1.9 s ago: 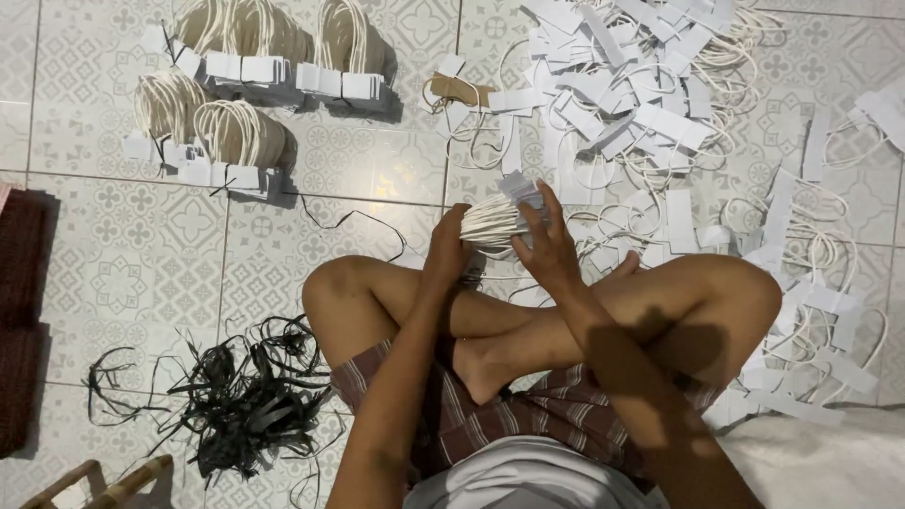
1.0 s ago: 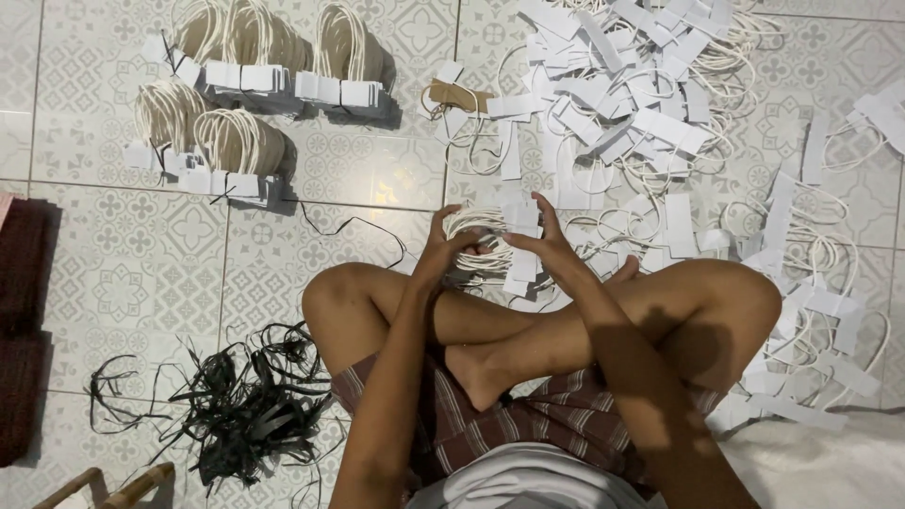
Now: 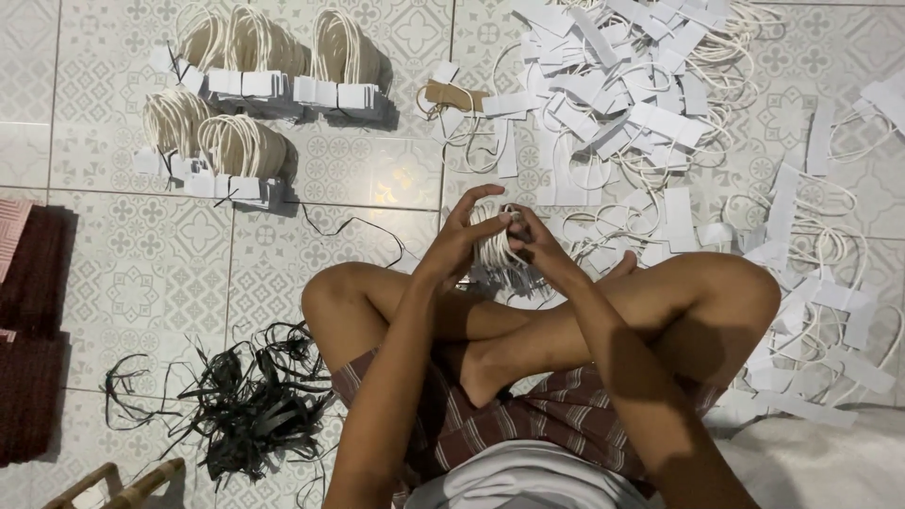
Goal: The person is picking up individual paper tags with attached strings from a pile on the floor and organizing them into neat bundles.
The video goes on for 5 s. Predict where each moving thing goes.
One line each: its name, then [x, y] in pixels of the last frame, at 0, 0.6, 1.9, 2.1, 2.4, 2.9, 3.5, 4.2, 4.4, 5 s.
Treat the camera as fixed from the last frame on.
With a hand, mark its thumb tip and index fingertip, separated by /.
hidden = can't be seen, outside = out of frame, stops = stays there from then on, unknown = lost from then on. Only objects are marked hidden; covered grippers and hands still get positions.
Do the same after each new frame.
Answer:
thick bundle of white tags with string loops: [503, 254] [512, 267] [515, 274] [515, 274] [514, 274] [510, 275] [510, 255] [504, 256] [497, 239] [504, 233]
left hand: [507, 216]/[500, 186] [526, 228]/[530, 218] [527, 227]/[534, 219] [531, 231]/[537, 220] [525, 229]/[530, 220] [527, 234]/[531, 223] [472, 249]/[483, 228] [474, 248]/[481, 237] [461, 238]/[462, 232] [465, 235]/[466, 234]
right hand: [506, 243]/[506, 209] [507, 244]/[502, 226] [513, 255]/[514, 249] [522, 239]/[513, 237] [524, 232]/[511, 239] [522, 237]/[515, 235] [516, 246]/[528, 219] [506, 246]/[524, 190] [617, 204]/[611, 192] [630, 169]/[630, 162]

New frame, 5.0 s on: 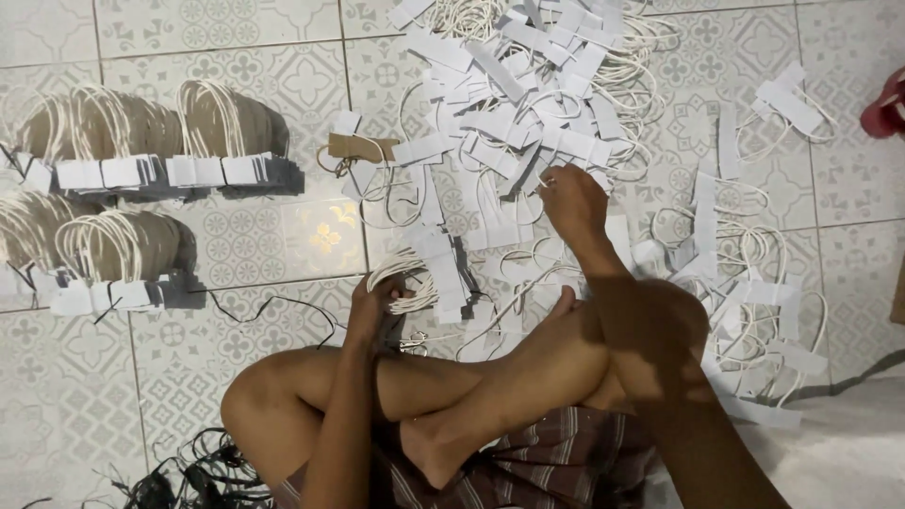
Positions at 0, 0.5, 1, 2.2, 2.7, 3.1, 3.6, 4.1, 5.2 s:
small stack of white tags with string loops: hidden [493, 162] [494, 159] [456, 309] [446, 276] [409, 279] [404, 277] stops
left hand: [389, 279]/[391, 277] [394, 281]/[383, 267] [397, 272]/[363, 253] [452, 327]/[449, 292] [452, 310]/[430, 300] [419, 300]/[395, 274] [388, 242]/[411, 234] [395, 246]/[400, 235] [382, 237]/[401, 228]
right hand: [546, 187]/[545, 179] [517, 242]/[513, 222] [518, 182]/[514, 185] [480, 271]/[474, 270] [502, 267]/[495, 268] [462, 265]/[460, 265] [461, 257]/[458, 251] [460, 258]/[445, 230] [460, 233]/[451, 204]

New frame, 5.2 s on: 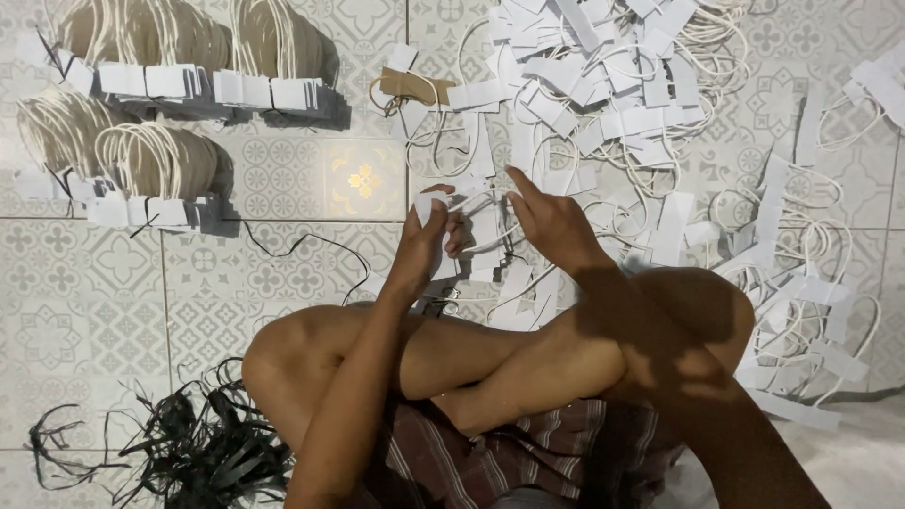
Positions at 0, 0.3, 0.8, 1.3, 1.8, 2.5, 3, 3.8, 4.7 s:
small stack of white tags with string loops: [447, 235] [449, 239] [445, 246] [447, 250] [437, 246] [431, 237] [428, 238] [422, 237] [440, 252]
few white tags with string loops: hidden hidden hidden hidden hidden hidden [550, 123] [548, 156] [432, 206]
left hand: [435, 195]/[454, 188] [435, 200]/[457, 199] [427, 206]/[447, 208] [428, 210]/[446, 215] [414, 200]/[432, 205] [407, 195]/[425, 201] [412, 194]/[429, 200] [389, 195]/[412, 198] [443, 217]/[418, 176]
right hand: [515, 200]/[509, 168] [507, 202]/[497, 210] [513, 206]/[510, 211] [514, 213]/[509, 213] [546, 195]/[542, 190] [542, 194]/[545, 199] [555, 177]/[548, 146] [614, 107]/[621, 96] [489, 188]/[495, 179]

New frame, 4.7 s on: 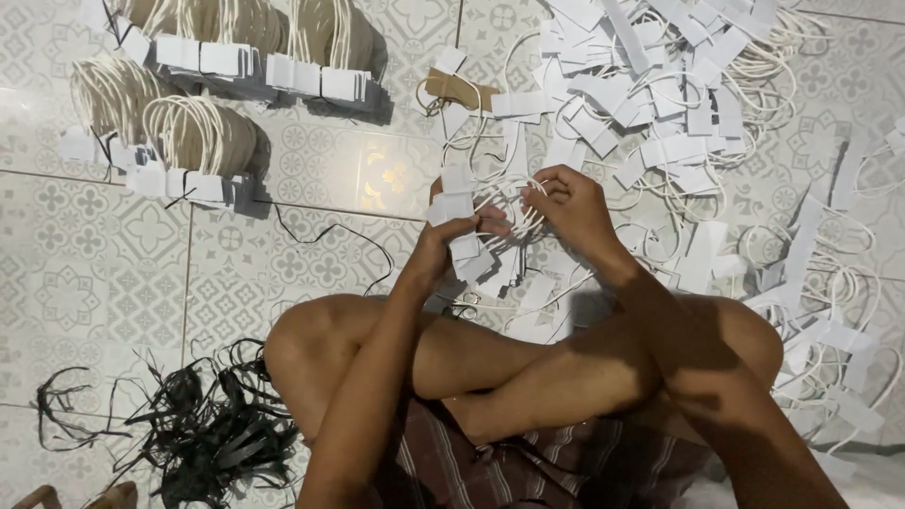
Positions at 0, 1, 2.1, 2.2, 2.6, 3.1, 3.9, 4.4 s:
small stack of white tags with string loops: [467, 252] [469, 256] [463, 250] [452, 245] [448, 240] [449, 236] [449, 234] [440, 221]
white paper tag with string loop: hidden hidden hidden hidden [656, 169] [571, 147] [519, 176] [465, 222]
left hand: [474, 217]/[452, 173] [435, 198]/[485, 238] [457, 211]/[465, 226] [442, 202]/[454, 217] [440, 200]/[451, 216] [447, 196]/[455, 205] [463, 219]/[470, 189] [478, 226]/[448, 182]
right hand: [522, 192]/[529, 184] [508, 235]/[503, 225] [557, 212]/[560, 190] [623, 198]/[625, 191] [662, 231]/[673, 213] [623, 145]/[617, 148] [589, 160]/[583, 154] [532, 231]/[516, 225]

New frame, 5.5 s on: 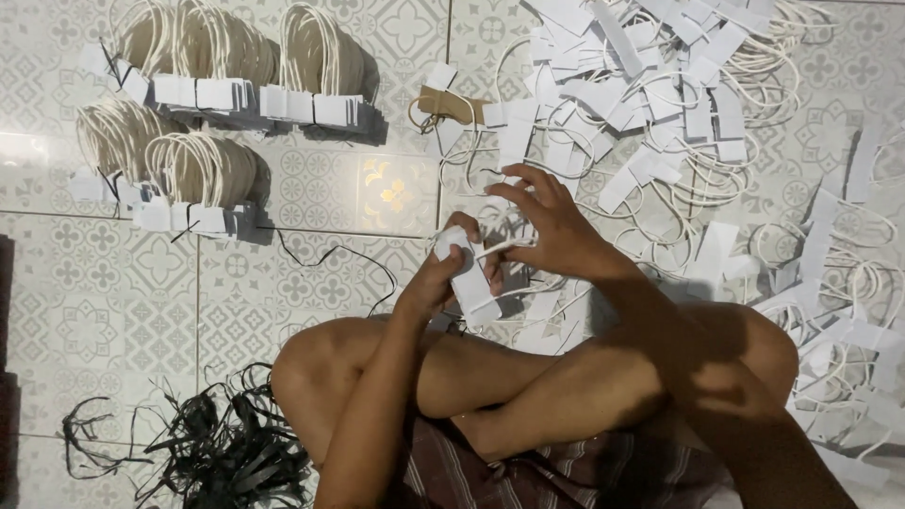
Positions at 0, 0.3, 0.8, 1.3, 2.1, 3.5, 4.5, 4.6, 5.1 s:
small stack of white tags with string loops: [471, 274] [469, 281] [479, 280] [476, 278] [477, 275] [402, 243] [452, 271] [453, 276] [435, 255]
left hand: [453, 242]/[473, 237] [437, 233]/[491, 266] [482, 259]/[487, 281] [485, 274]/[491, 269] [494, 261]/[487, 269] [343, 212]/[379, 218] [465, 267]/[465, 235] [464, 288]/[464, 268] [416, 228]/[431, 235]
right hand: [500, 254]/[486, 184] [531, 241]/[512, 235] [505, 212]/[544, 232] [505, 209]/[540, 240] [520, 205]/[543, 218] [565, 202]/[559, 173] [497, 237]/[492, 190] [510, 235]/[497, 211] [720, 177]/[720, 157]

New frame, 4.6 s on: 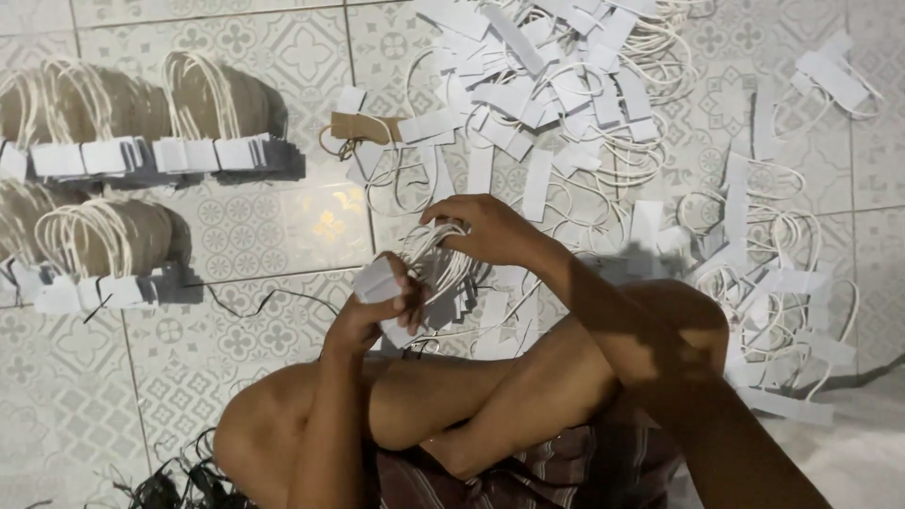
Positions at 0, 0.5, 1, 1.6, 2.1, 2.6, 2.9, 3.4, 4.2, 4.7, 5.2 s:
small stack of white tags with string loops: [392, 293] [373, 274] [370, 266] [363, 271] [379, 281] [388, 302] [402, 301] [392, 315] [390, 327] [405, 326] [419, 317]
tangled bunch of white tags with strings: hidden [632, 106] [622, 136] [542, 129] [460, 239] [477, 255] [465, 287] [453, 290] [438, 283] [444, 260] [461, 281]
left hand: [404, 302]/[402, 282] [347, 251]/[366, 255] [346, 241]/[362, 245] [337, 248]/[351, 249] [400, 271]/[385, 257] [418, 283]/[415, 267] [428, 289]/[426, 284] [420, 290]/[417, 286] [419, 284]/[416, 261] [413, 284]/[427, 266] [438, 292]/[428, 266]
right hand: [442, 242]/[426, 220] [636, 153]/[634, 134] [600, 210]/[596, 183] [592, 155]/[586, 162] [542, 205]/[535, 224] [547, 219]/[521, 227] [545, 232]/[516, 239] [491, 263]/[485, 259] [481, 251]/[480, 280] [500, 229]/[485, 235] [497, 252]/[486, 265]

